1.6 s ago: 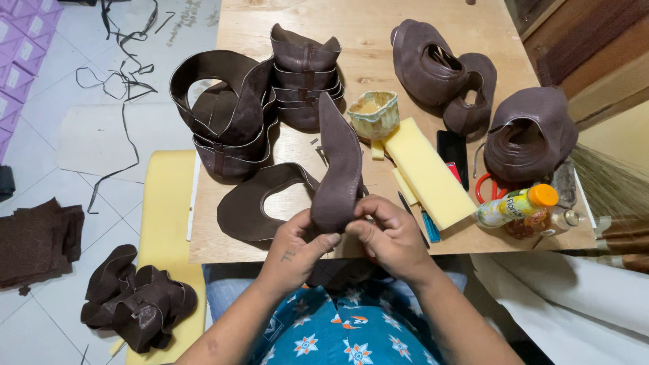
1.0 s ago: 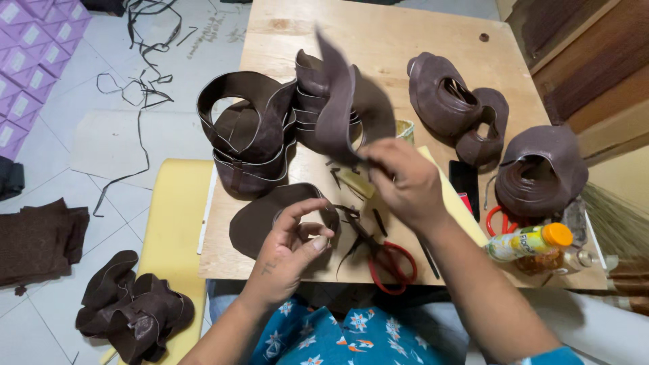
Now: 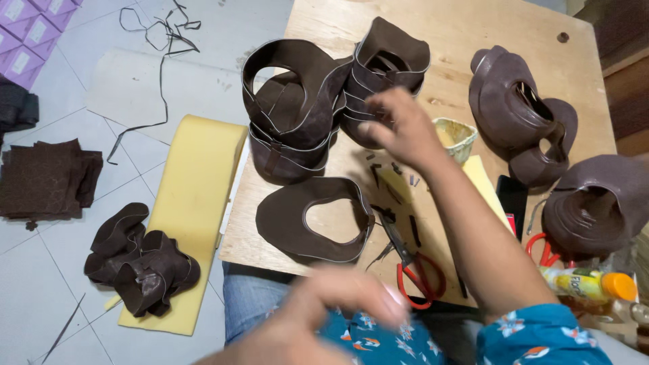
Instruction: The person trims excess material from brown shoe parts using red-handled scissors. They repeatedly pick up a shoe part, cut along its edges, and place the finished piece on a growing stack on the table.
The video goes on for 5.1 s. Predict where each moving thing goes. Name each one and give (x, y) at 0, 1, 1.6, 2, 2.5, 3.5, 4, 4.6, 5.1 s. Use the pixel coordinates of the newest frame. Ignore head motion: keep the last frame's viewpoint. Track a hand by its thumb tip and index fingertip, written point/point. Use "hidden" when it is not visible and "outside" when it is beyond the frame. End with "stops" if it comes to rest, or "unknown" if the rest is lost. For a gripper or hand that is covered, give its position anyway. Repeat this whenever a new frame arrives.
brown leather shoe upper: (289, 218) (375, 206) (342, 191) (355, 197) (351, 201) (367, 201) (353, 193) (354, 195) (352, 198)
red-handled scissors: (408, 259) (408, 259) (401, 249) (401, 236) (390, 247) (390, 260) stops
left hand: outside (372, 277)/(382, 249) (356, 220)/(348, 182) (360, 212)/(353, 171) (356, 210)/(350, 177) (350, 213)/(357, 177) (351, 209)/(351, 178) (357, 214)/(354, 176) (349, 205)/(353, 175)
right hand: (363, 131)/(369, 106) (405, 237)/(394, 227) (407, 272)/(420, 253) (400, 260)/(390, 245) (390, 262)/(374, 257) (398, 280)/(373, 270) (389, 271)/(372, 265) (389, 268)/(371, 265) (390, 273)/(375, 272)

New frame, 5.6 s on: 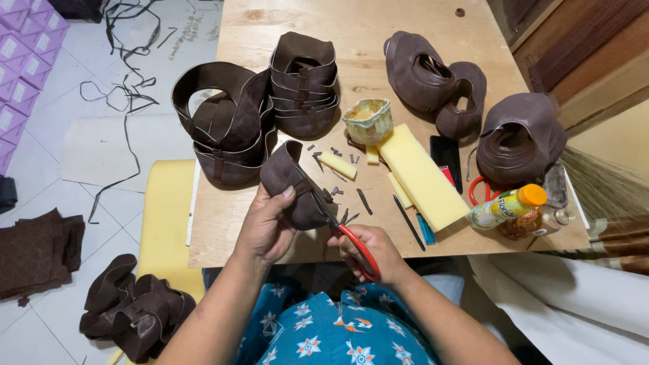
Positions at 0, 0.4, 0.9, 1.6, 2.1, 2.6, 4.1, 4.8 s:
brown leather shoe upper: (294, 182) (296, 186) (300, 189) (297, 185) (283, 174) (303, 148) (326, 161) (326, 167)
red-handled scissors: (340, 227) (340, 224) (340, 220) (342, 225) (347, 217) (349, 219) (325, 197) (325, 197)
left hand: (291, 190)/(290, 164) (300, 196)/(295, 167) (305, 200)/(300, 171) (298, 193)/(298, 167) (283, 188)/(284, 163) (299, 217)/(302, 197) (294, 230)/(302, 211) (292, 214)/(311, 206)
right hand: (340, 239)/(332, 245) (339, 237)/(333, 242) (337, 234)/(334, 238) (339, 241)/(337, 239) (346, 232)/(362, 230) (350, 229)/(366, 226) (335, 233)/(337, 217) (319, 230)/(323, 223)

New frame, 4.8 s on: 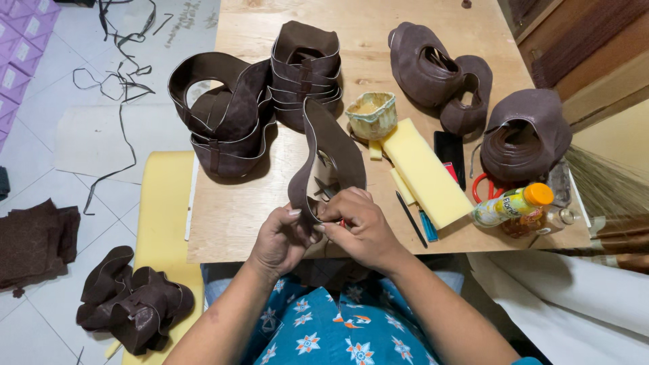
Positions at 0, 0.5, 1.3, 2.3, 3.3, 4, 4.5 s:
brown leather shoe upper: (330, 162) (328, 168) (325, 171) (315, 10) (307, 39) (310, 45) (310, 45)
brown leather shoe upper: (220, 96) (220, 96) (220, 96) (220, 96) (220, 96) (220, 87) (214, 84)
left hand: (294, 210)/(313, 202) (289, 197)/(309, 193) (294, 191)/(301, 196) (291, 192)/(282, 197) (291, 194)/(281, 195) (289, 194)/(285, 190) (291, 196)/(287, 195)
right hand: (322, 228)/(326, 221) (322, 225)/(328, 218) (316, 229)/(329, 218) (318, 43)/(319, 35) (294, 94)/(304, 60) (203, 135)/(200, 112) (239, 114)/(237, 107)

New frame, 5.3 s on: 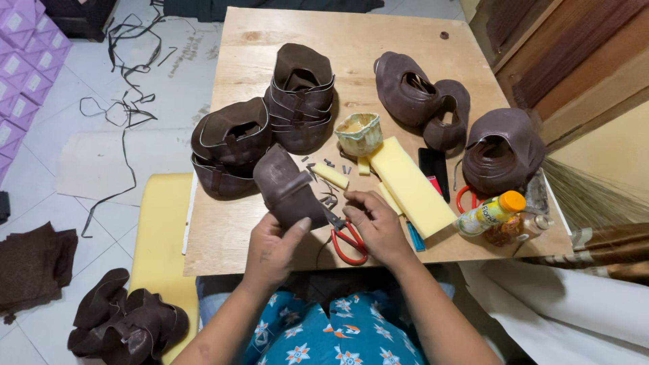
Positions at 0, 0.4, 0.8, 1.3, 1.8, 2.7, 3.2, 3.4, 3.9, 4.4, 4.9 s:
brown leather shoe upper: (287, 190) (299, 203) (291, 211) (298, 198) (298, 198) (297, 195) (300, 197) (304, 201) (313, 208) (316, 213) (308, 200)
red-handled scissors: (340, 227) (339, 224) (338, 224) (354, 234) (348, 249) (347, 254) (346, 254) (346, 253) (349, 249) (349, 245) (351, 244)
left hand: (308, 220)/(310, 210) (298, 225)/(302, 205) (287, 223)/(288, 200) (299, 224)/(300, 196) (304, 217)/(306, 197) (302, 214)/(303, 192) (294, 209)/(298, 193) (301, 213)/(306, 198) (308, 218)/(315, 204) (313, 225)/(321, 211) (306, 209)/(310, 190)
right hand: (346, 213)/(345, 200) (345, 248)/(352, 227) (344, 244)/(352, 226) (358, 258)/(354, 242) (355, 255)/(342, 262) (357, 258)/(343, 271) (355, 259)/(341, 269) (354, 258)/(341, 268) (348, 254)/(340, 259) (344, 251)/(341, 256) (351, 258)/(343, 249)

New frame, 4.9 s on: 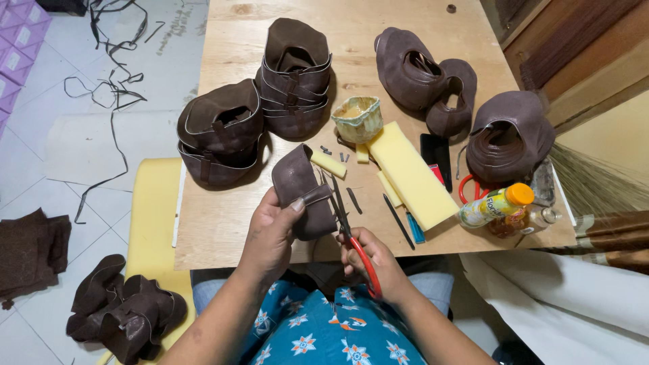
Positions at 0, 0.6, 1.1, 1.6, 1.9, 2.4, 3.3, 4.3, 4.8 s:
brown leather shoe upper: (302, 193) (299, 192) (295, 183) (303, 184) (326, 183) (314, 188) (298, 164) (296, 36) (294, 55)
red-handled scissors: (349, 236) (353, 227) (348, 222) (355, 226) stops
left hand: (301, 203)/(305, 182) (299, 206)/(303, 183) (295, 229)/(302, 196) (290, 234)/(297, 205) (317, 236)/(324, 210) (289, 209)/(304, 187) (249, 184)/(270, 189) (289, 198)/(278, 199) (290, 199)/(279, 200)
right hand: (348, 252)/(340, 241) (348, 242)/(347, 241) (352, 240)/(363, 228) (358, 210)/(363, 204) (313, 239)/(321, 231) (319, 241)/(323, 219) (316, 216)/(307, 204) (295, 85)/(305, 70) (241, 134)/(244, 120)

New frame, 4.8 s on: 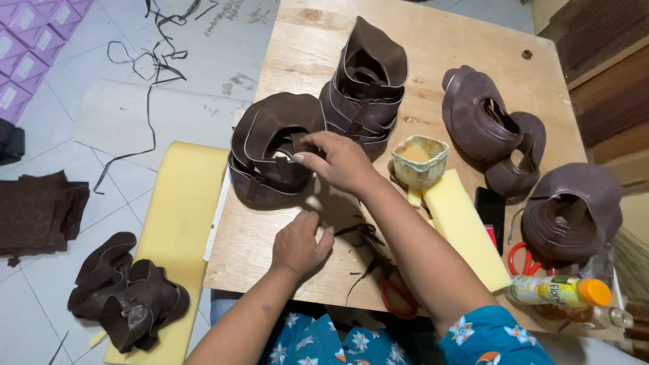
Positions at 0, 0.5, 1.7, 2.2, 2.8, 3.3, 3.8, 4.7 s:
brown leather shoe upper: (276, 134) (343, 202) (315, 226) (320, 235) (323, 239) stops
red-handled scissors: (390, 284) (390, 284) (390, 258) (377, 296) (378, 303) (368, 296) (369, 294) (367, 283)
left hand: (330, 230)/(317, 227) (332, 250)/(325, 218) (337, 259)/(336, 246) (332, 260)/(334, 236) (335, 260)/(332, 236) (332, 259)/(335, 243) (335, 257)/(335, 236) (332, 255)/(338, 236)
right hand: (298, 157)/(303, 142) (357, 262)/(362, 253) (395, 277)/(406, 262) (382, 327)/(379, 300) (372, 345)/(370, 313) (369, 327)/(367, 308) (370, 314)/(369, 305) (369, 299)/(369, 301)

